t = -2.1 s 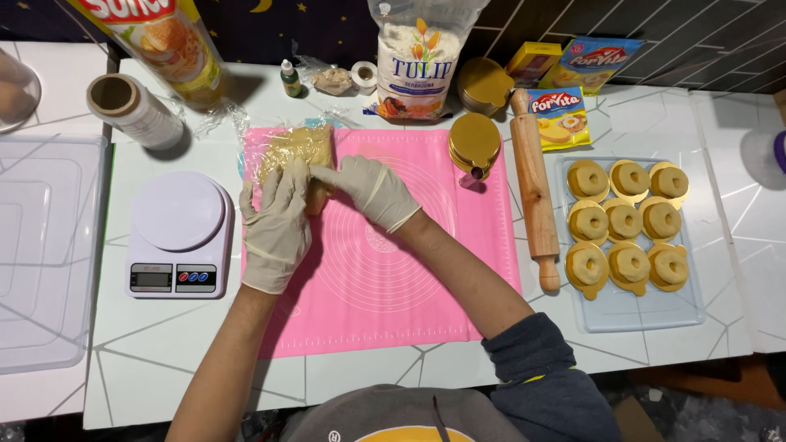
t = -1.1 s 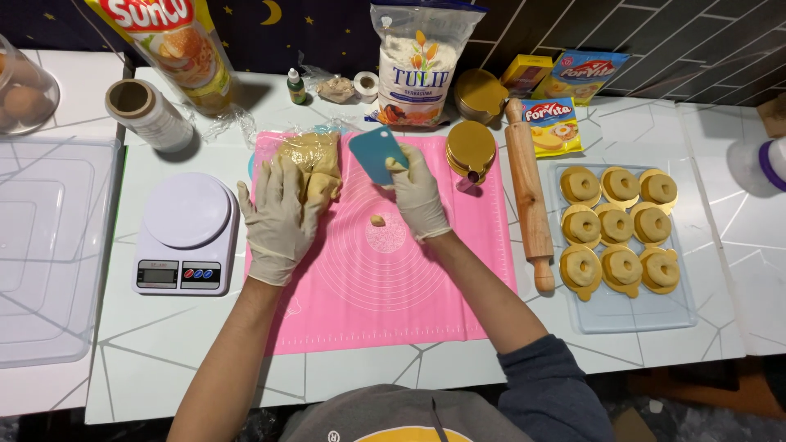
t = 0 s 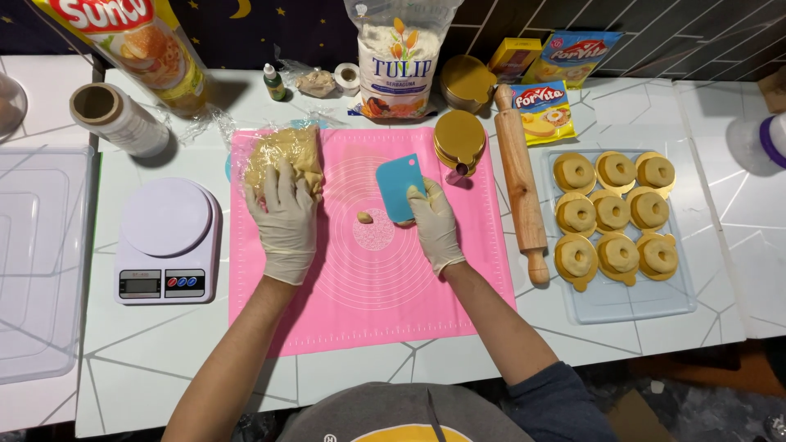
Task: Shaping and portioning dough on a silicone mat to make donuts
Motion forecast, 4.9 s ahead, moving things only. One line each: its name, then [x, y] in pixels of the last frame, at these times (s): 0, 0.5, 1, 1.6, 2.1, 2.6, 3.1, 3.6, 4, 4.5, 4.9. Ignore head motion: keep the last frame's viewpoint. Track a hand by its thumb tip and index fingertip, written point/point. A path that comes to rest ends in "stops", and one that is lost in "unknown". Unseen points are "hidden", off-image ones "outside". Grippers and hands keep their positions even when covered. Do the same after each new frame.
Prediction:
larger dough portion: [308, 185] [297, 187] [298, 186] [293, 181] [300, 186] [295, 194] [289, 203] [326, 212] [371, 220] [368, 229] [368, 229]
left hand: [316, 184]/[301, 178] [325, 212]/[294, 191] [338, 205]/[290, 190] [301, 177]/[295, 182] [322, 186]/[301, 171] [333, 189]/[302, 199] [317, 208]/[299, 217] [345, 211]/[332, 188] [382, 234]/[375, 191] [251, 164]/[237, 162] [247, 157]/[236, 168]

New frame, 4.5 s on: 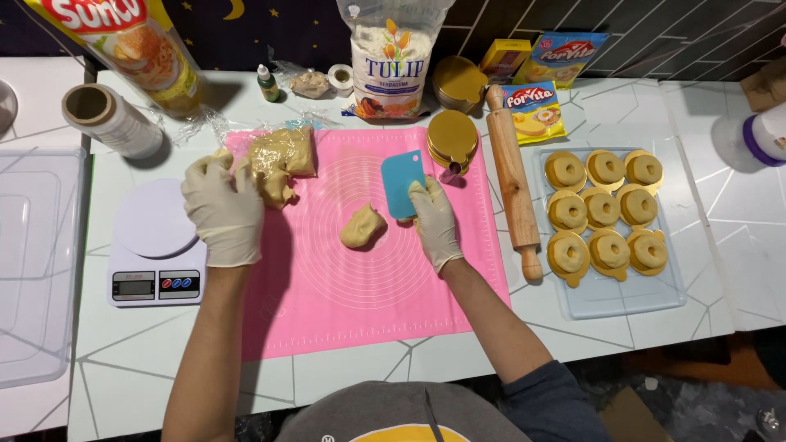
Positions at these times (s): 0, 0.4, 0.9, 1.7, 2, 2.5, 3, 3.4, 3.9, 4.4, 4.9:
blue plastic dough scraper: [404, 184] [403, 185] [399, 186] [399, 187] [398, 186] [397, 187] [397, 188] [409, 182] [409, 184] [411, 183] [433, 175]
larger dough portion: [362, 227] [362, 227] [362, 227] [362, 227] [362, 227] [362, 227] [362, 227] [362, 227] [377, 229] stops
left hand: [245, 165]/[231, 163] [241, 157]/[230, 169] [228, 129]/[226, 152] [282, 163]/[296, 144] [320, 161]/[319, 132] [310, 198]/[273, 126] [300, 196]/[264, 138] [337, 213]/[346, 189] [390, 239]/[373, 203] [420, 264]/[395, 209] [425, 260]/[400, 208]
right hand: [412, 185]/[413, 179] [410, 186]/[413, 178] [410, 187]/[411, 179] [409, 188]/[409, 180] [408, 188]/[410, 180] [407, 190]/[409, 181] [407, 190]/[410, 181] [418, 181]/[418, 175] [417, 183]/[418, 180] [417, 183]/[419, 177] [437, 178]/[438, 174]

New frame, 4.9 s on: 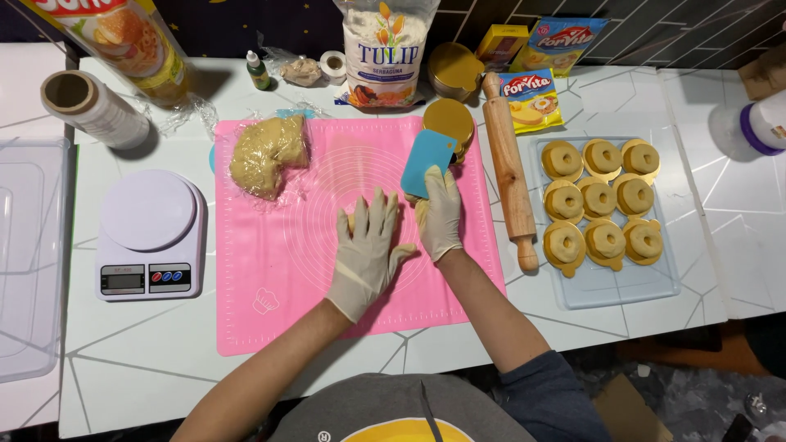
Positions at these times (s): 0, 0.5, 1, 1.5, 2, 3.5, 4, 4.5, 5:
blue plastic dough scraper: [427, 165] [424, 166] [423, 165] [427, 166] [381, 205] [361, 180] [410, 179] [399, 184] [398, 184]
larger dough portion: [371, 225] [373, 227] [372, 231] [372, 218] [356, 220] [351, 214] [337, 205] [339, 213] [339, 213]
left hand: [419, 251]/[394, 197] [405, 259]/[386, 203] [407, 251]/[394, 204] [400, 230]/[380, 175] [366, 226]/[352, 223] [361, 233]/[355, 197] [356, 216]/[340, 192] [284, 223]/[242, 192] [155, 268]/[109, 293]
right hand: [432, 168]/[433, 163] [429, 169]/[429, 167] [428, 168]/[428, 163] [431, 171]/[431, 168] [385, 218]/[394, 182] [366, 205]/[373, 167] [415, 187]/[432, 155] [405, 194]/[418, 158] [401, 190]/[418, 163]

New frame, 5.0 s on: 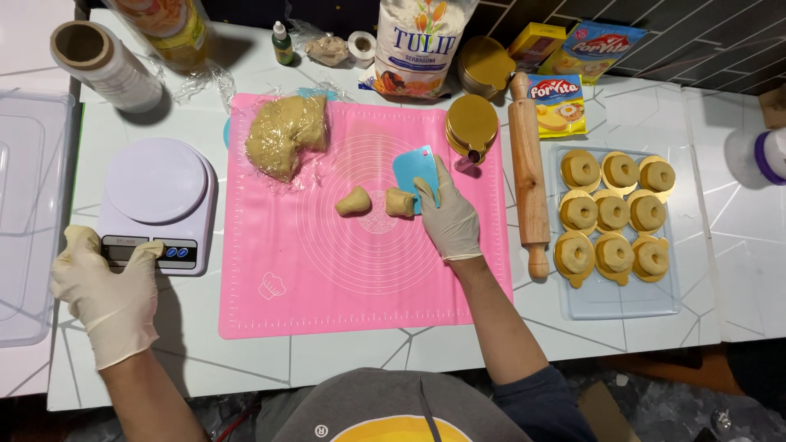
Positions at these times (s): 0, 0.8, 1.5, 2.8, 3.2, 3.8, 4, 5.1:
larger dough portion: [354, 203] [354, 203] [358, 197] [139, 167] [145, 175] stops
smaller dough chunk: [399, 203] [399, 203] [399, 203] [399, 203] [399, 203] [399, 203] [399, 203] [384, 208]
left hand: [158, 242]/[108, 264] [174, 228]/[140, 217] [373, 199]/[377, 175] [158, 173]/[104, 148] [316, 185]/[327, 162] [346, 205]/[360, 186] [382, 225]/[376, 181] [392, 226]/[384, 179]
right hand: [419, 184]/[438, 158] [415, 188]/[443, 157] [351, 284]/[361, 284] [346, 273]/[349, 280] [346, 270]/[351, 278] [345, 272]/[350, 278] [349, 276]/[351, 280] [393, 200]/[445, 170]

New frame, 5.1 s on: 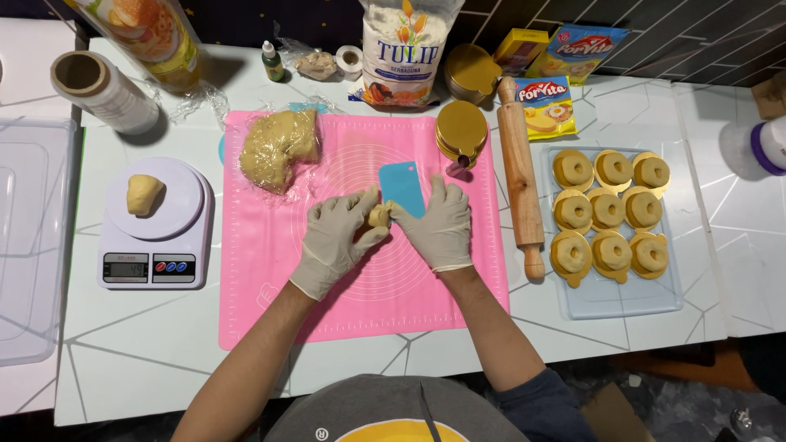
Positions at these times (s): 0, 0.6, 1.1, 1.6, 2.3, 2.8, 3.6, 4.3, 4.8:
smaller dough chunk: [379, 216] [379, 213] [364, 204] [364, 208] [381, 221] [377, 217] [368, 214] stops
left hand: [388, 233]/[378, 187] [384, 225]/[378, 192] [366, 212]/[372, 209] [363, 219]/[366, 182] [380, 222]/[380, 204] [384, 219]/[387, 215] [138, 187]/[143, 159] [288, 188]/[306, 183] [336, 204]/[350, 192]
right hand: [387, 208]/[437, 176] [390, 206]/[432, 176] [396, 223]/[423, 182] [370, 220]/[367, 203] [393, 238]/[389, 235] [374, 224]/[370, 226] [396, 199]/[386, 201] [404, 202]/[396, 193] [407, 201]/[400, 191]

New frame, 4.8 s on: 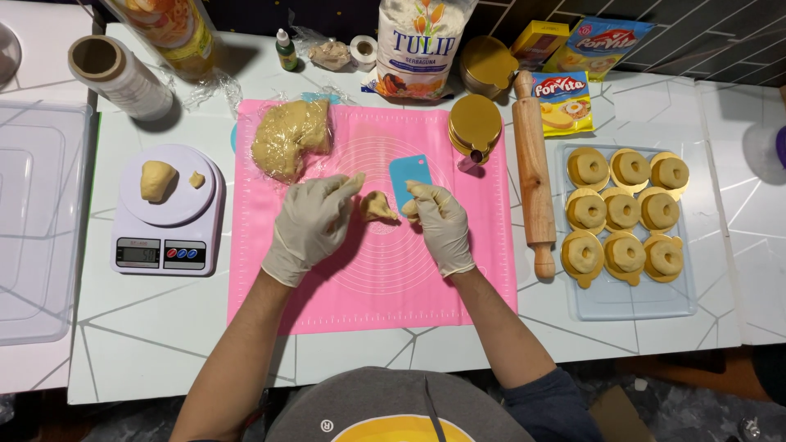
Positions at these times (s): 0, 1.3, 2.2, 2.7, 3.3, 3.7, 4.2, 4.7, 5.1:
larger dough portion: [157, 180] [157, 180] [157, 180] [157, 180] [157, 180] [157, 180] [158, 182] [313, 181] [416, 185]
smaller dough chunk: [378, 207] [407, 199] [327, 160] hidden hidden hidden hidden hidden hidden
left hand: [347, 198]/[361, 186] [327, 177]/[310, 184] [330, 175]/[316, 180] [344, 202]/[319, 218] [331, 162]/[343, 132] [256, 175]/[251, 126] [180, 173]/[151, 194] [338, 192]/[310, 153] [413, 183]/[412, 172]
right hand: [418, 196]/[411, 186] [392, 203]/[409, 175] [321, 167]/[329, 148] [425, 190]/[417, 169] [429, 208]/[422, 193] [393, 230]/[394, 197] [395, 209]/[447, 182] [416, 201]/[443, 174] [443, 191]/[459, 170]

